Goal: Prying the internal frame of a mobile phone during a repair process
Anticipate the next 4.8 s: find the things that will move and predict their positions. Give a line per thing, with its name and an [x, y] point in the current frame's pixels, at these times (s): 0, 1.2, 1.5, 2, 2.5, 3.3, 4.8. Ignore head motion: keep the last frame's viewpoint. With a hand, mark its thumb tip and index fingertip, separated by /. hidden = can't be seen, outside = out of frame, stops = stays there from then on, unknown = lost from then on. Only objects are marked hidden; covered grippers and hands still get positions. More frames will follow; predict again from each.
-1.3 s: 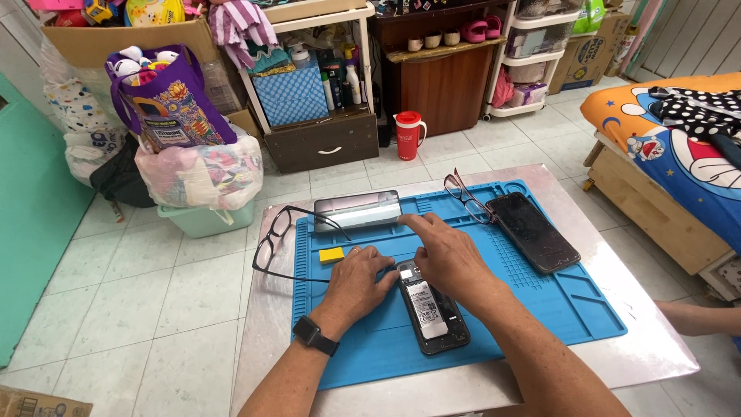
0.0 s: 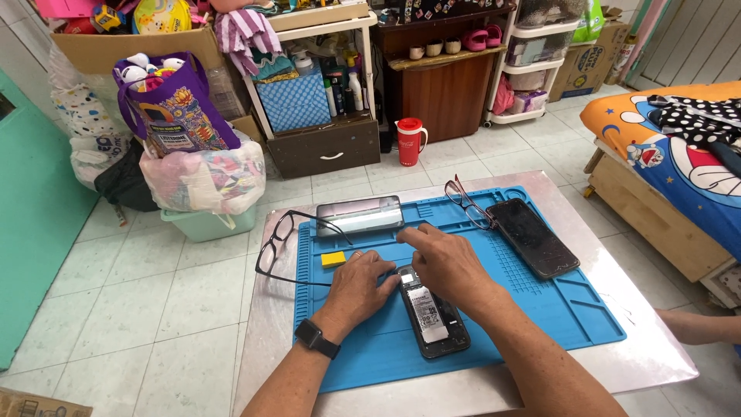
small dark precision screwdriver: [418, 254] [413, 253] [414, 254] [411, 256] [411, 254] [411, 255] [405, 263]

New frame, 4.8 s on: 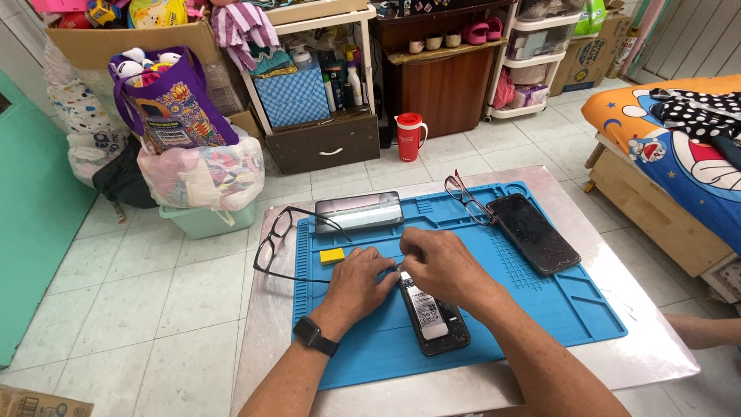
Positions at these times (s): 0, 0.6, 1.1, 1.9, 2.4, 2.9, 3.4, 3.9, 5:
small dark precision screwdriver: [404, 259] [407, 248] [420, 251] [426, 245] [417, 245] hidden hidden hidden hidden
right hand: [413, 251]/[398, 251] [401, 254]/[399, 249] [387, 265]/[406, 223] [416, 239]/[414, 216] [419, 244]/[410, 237] [423, 243]/[409, 222] [414, 249]/[389, 222] [398, 245]/[385, 223] [415, 249]/[396, 218]

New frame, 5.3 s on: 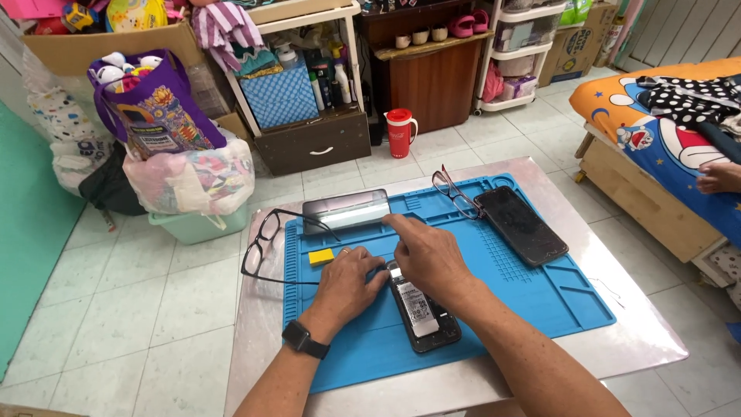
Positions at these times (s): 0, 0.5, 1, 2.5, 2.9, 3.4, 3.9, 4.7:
right hand: [406, 242]/[387, 223] [399, 241]/[390, 219] [402, 247]/[386, 229] [415, 234]/[403, 216] [412, 238]/[400, 226] [412, 236]/[398, 225] [408, 236]/[394, 223] [400, 239]/[392, 230]

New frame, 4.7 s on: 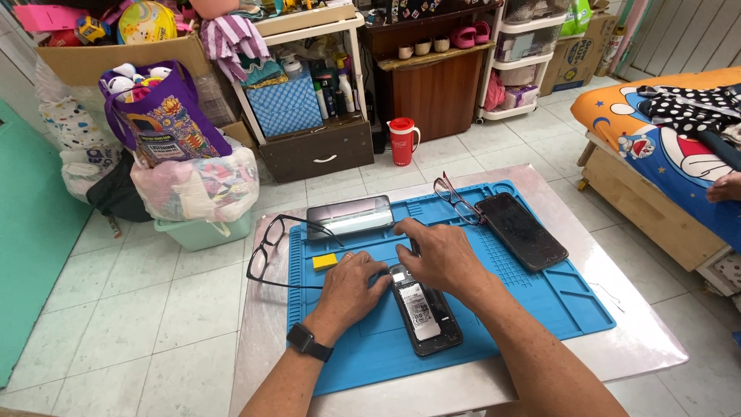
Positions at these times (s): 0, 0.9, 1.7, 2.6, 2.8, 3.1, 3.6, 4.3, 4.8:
right hand: [403, 244]/[395, 235] [415, 247]/[391, 231] [409, 249]/[391, 233] [405, 249]/[387, 230] [402, 248]/[389, 226] [410, 241]/[399, 222] [409, 244]/[395, 223] [417, 248]/[401, 218] [410, 248]/[400, 224]

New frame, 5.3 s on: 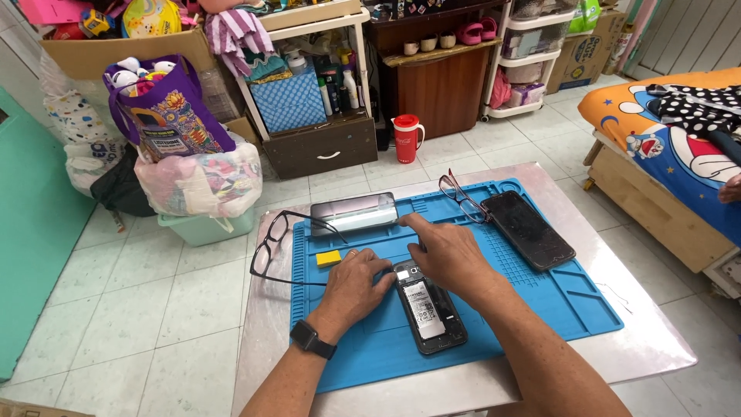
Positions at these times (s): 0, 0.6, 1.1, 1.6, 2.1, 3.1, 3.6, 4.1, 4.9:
right hand: [418, 244]/[402, 223] [416, 254]/[391, 227] [416, 257]/[386, 230] [414, 247]/[398, 222] [416, 247]/[397, 230] [413, 249]/[395, 235] [406, 252]/[394, 237] [410, 250]/[399, 231] [419, 249]/[403, 233]

